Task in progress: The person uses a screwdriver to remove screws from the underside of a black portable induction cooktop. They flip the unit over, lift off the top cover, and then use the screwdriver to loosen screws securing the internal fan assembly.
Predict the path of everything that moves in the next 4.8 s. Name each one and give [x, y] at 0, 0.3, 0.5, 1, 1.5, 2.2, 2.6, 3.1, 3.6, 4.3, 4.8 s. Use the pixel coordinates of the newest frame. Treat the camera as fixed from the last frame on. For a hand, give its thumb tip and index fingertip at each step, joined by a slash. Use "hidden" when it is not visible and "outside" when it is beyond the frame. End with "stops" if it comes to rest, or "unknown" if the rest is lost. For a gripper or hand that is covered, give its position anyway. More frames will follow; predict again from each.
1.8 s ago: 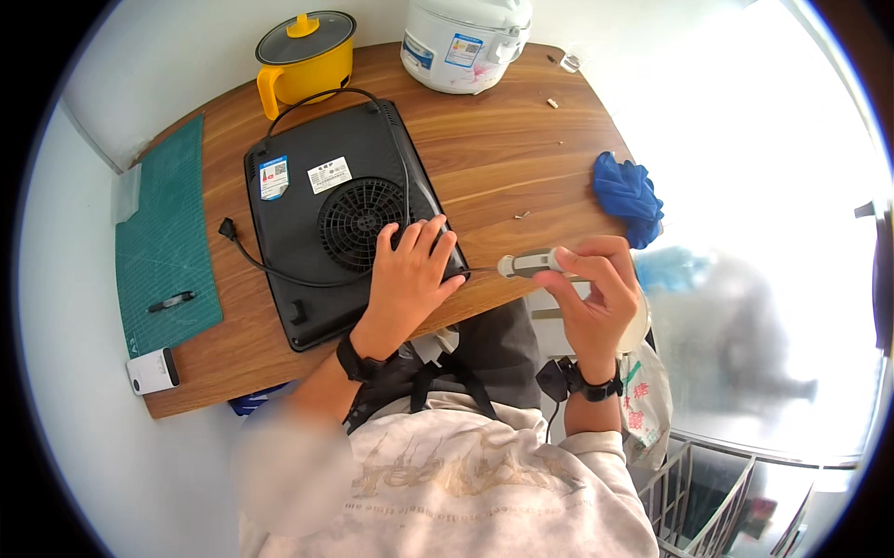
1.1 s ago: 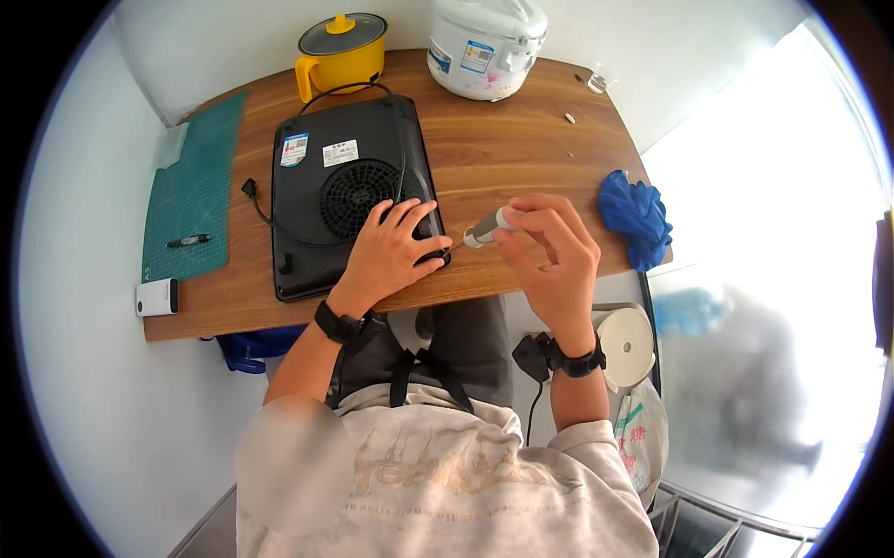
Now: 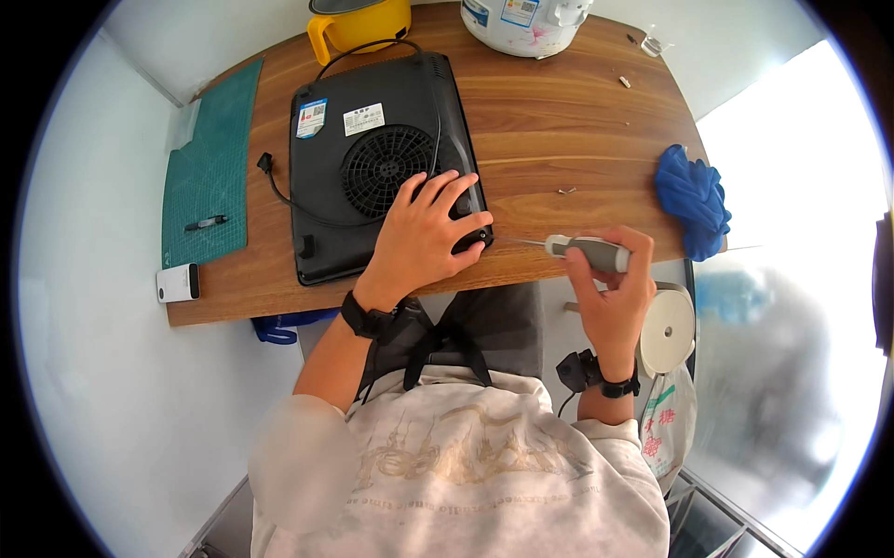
gray and white screwdriver: [564, 247] [566, 249] [563, 248] [557, 243] [529, 230] [507, 182] [489, 205] [566, 239] [573, 276] [572, 277] [568, 286]
left hand: [477, 242]/[486, 220] [476, 242]/[482, 221] [475, 241]/[482, 221] [477, 242]/[484, 221] [478, 241]/[484, 219] [476, 242]/[475, 217] [478, 239]/[475, 217] [473, 240]/[480, 220] [464, 225]/[470, 206] [463, 218]/[472, 204] [462, 217]/[463, 206]
right hand: [569, 249]/[602, 231] [576, 252]/[607, 237] [572, 252]/[603, 236] [565, 246]/[595, 232] [531, 231]/[554, 209] [511, 194]/[488, 144] [480, 208]/[469, 166] [573, 247]/[597, 226] [580, 284]/[606, 279] [582, 287]/[607, 281] [578, 301]/[603, 303]

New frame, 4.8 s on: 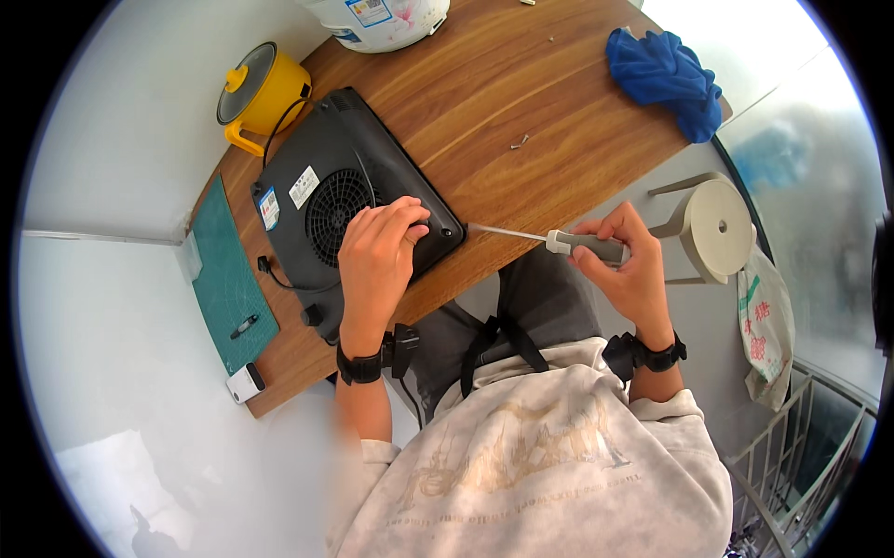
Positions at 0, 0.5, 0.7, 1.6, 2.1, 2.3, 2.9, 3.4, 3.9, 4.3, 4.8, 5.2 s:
gray and white screwdriver: [560, 241] [560, 246] [543, 249] [542, 245] [569, 239] [563, 244] [521, 234] [471, 224] [455, 251] [442, 242] [532, 123] [529, 115]
left hand: [422, 226]/[416, 216] [420, 222]/[412, 216] [420, 224]/[412, 217] [425, 262]/[447, 248] [426, 254]/[443, 254] [428, 256]/[442, 256] [429, 262]/[445, 248] [430, 264]/[442, 252] [428, 263]/[439, 256] [431, 262]/[443, 256] [436, 258]/[447, 252] [435, 259]/[449, 245]
right hand: [578, 252]/[606, 242] [577, 259]/[598, 252] [564, 258]/[584, 248] [562, 253]/[585, 250] [590, 254]/[612, 254] [585, 254]/[598, 245] [509, 254]/[506, 234] [464, 235]/[459, 222] [468, 241]/[462, 237] [454, 249]/[445, 231] [526, 140]/[530, 129] [523, 127]/[526, 115]

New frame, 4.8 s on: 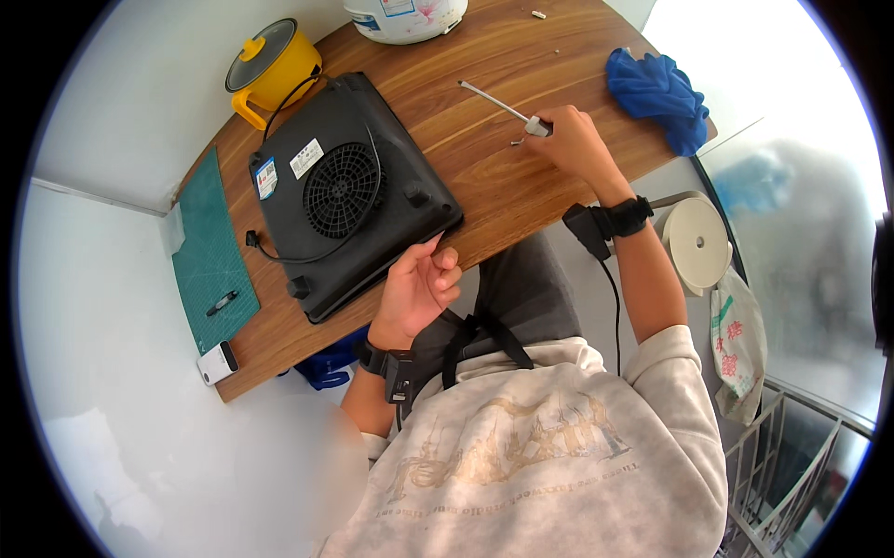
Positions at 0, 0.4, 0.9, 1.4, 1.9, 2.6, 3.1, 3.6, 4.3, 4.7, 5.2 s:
gray and white screwdriver: [532, 124] [529, 117] [563, 127] [496, 209] [487, 200] [509, 165] [459, 106] [465, 89] [533, 169] [531, 186] [490, 225]
black induction cooktop body: [342, 188] [342, 188] [342, 188] [342, 188] [342, 195] [352, 208] [336, 189] [335, 180] stops
small silver screw: hidden hidden hidden hidden [319, 312] [319, 312] [319, 312] [319, 312] hidden hidden [464, 235]
left hand: [430, 240]/[442, 235] [429, 242]/[445, 229] [425, 242]/[459, 225] [314, 282]/[332, 277] [298, 290]/[294, 279] [356, 328]/[345, 311] [375, 298]/[374, 284] [403, 268]/[400, 258] [422, 256]/[425, 249] [422, 242]/[417, 236] [454, 229]/[464, 236]
right hand: [525, 138]/[529, 130] [523, 128]/[526, 118] [546, 139]/[548, 135] [478, 222]/[475, 194] [464, 225]/[460, 185] [500, 187]/[488, 161] [470, 116]/[463, 108] [457, 99]/[447, 79] [513, 180]/[506, 153] [512, 200]/[506, 176] [469, 237]/[473, 228]

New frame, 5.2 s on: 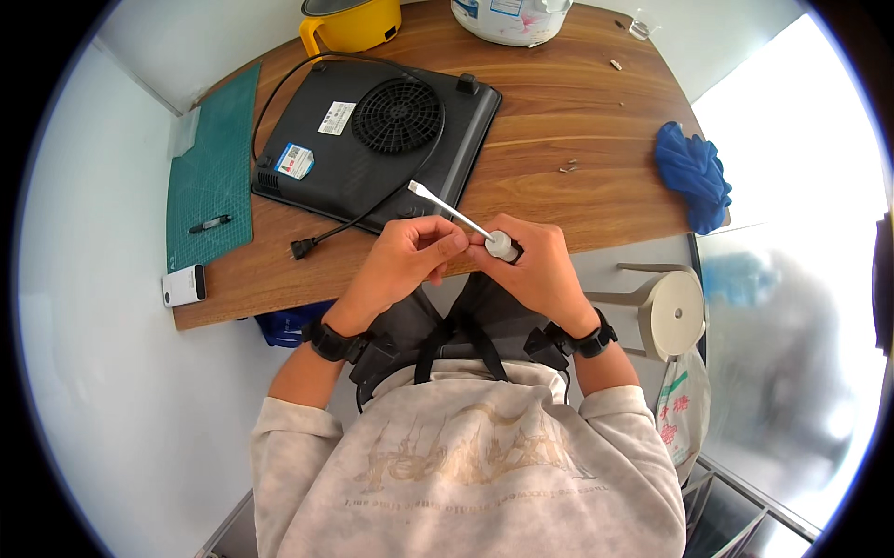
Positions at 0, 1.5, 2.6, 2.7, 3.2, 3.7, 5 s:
gray and white screwdriver: [494, 243] [623, 144] stops
black induction cooktop body: [370, 145] [370, 145] [364, 146] [361, 146] [360, 166] [353, 168] [293, 55]
small silver screw: [467, 244] [593, 145] stops
left hand: [462, 237]/[468, 246] [340, 247]/[335, 227] [369, 247]/[368, 203] [390, 260]/[383, 210] [388, 285]/[355, 237] [351, 298]/[323, 256] [119, 115]/[139, 122]
right hand: [474, 250]/[480, 242] [626, 150]/[633, 139] [495, 82]/[501, 88] [486, 79]/[496, 89] [499, 131]/[521, 152] [566, 168]/[548, 170] [450, 111]/[450, 71]

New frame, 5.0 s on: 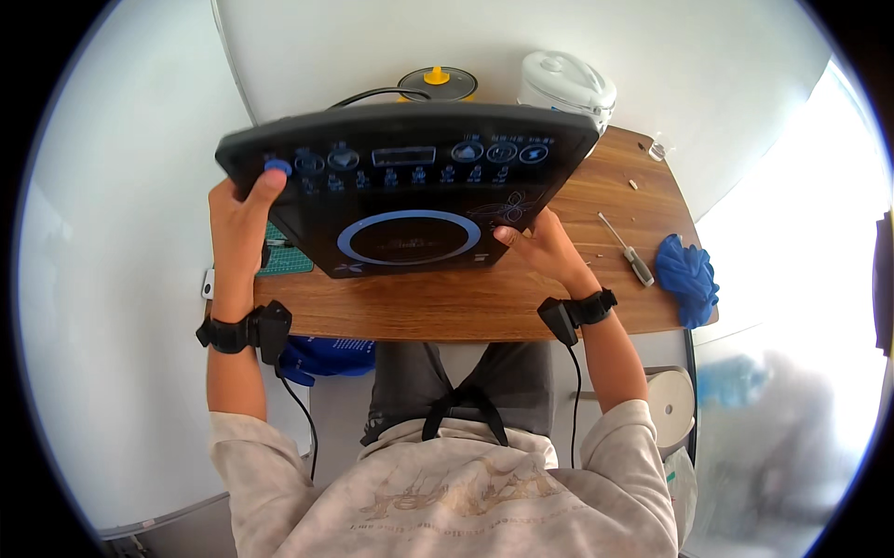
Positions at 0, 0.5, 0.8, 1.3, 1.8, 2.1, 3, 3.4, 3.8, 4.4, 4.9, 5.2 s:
black induction cooktop body: [408, 188] [436, 208] [443, 229] [441, 261] [445, 266] [448, 259] [454, 244] stops
black cooktop top cover with blue ring: [408, 218] [434, 218] [443, 235] [441, 260] [448, 263] [452, 256] [462, 232] [463, 232] [464, 229] [454, 217] [399, 224] [361, 205]
left hand: [278, 172]/[275, 172] [328, 99]/[341, 137] [346, 138]/[360, 169] [346, 186]/[363, 211] [345, 243]/[356, 241] [352, 264]/[357, 253] [371, 251]/[382, 243] [377, 258]/[384, 254] [376, 268]/[376, 244] [349, 288]/[339, 232] [314, 292]/[306, 248] [308, 310]/[282, 264]
right hand: [492, 231]/[496, 198] [523, 208]/[527, 197] [527, 208]/[514, 221] [512, 235]/[497, 255] [517, 237]/[504, 257] [520, 232]/[510, 247] [535, 252]/[540, 230] [537, 265]/[540, 241] [543, 261]/[542, 236] [548, 258]/[555, 233] [479, 229]/[493, 217] [387, 186]/[411, 175]

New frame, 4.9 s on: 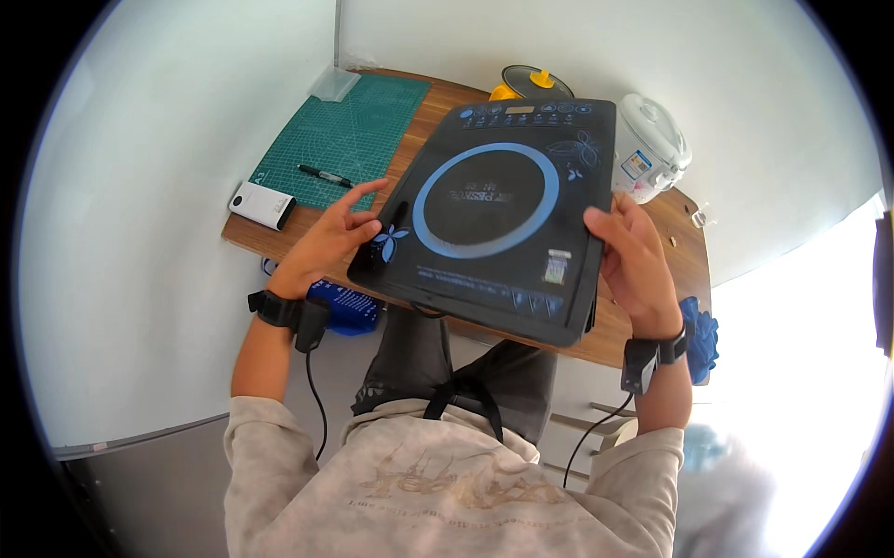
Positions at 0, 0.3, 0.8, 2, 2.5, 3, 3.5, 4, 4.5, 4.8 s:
black cooktop top cover with blue ring: [486, 197] [462, 164] [408, 141] [308, 173] [310, 187] [313, 189] [321, 181] stops
left hand: [383, 226]/[386, 184] [381, 235]/[375, 179] [365, 222]/[362, 207] [255, 213]/[251, 206] [257, 226]/[254, 230] [252, 228]/[253, 235] [231, 245]/[242, 254] [324, 289]/[325, 302] [379, 324]/[380, 331] [373, 339]/[376, 345]
right hand: [591, 209]/[595, 208] [526, 144]/[539, 148] [403, 111]/[431, 105] [569, 340]/[568, 313] [601, 337]/[596, 321] [604, 350]/[601, 335] [618, 376]/[616, 366] [666, 339]/[676, 329] [656, 321]/[669, 310] [658, 321]/[670, 310]

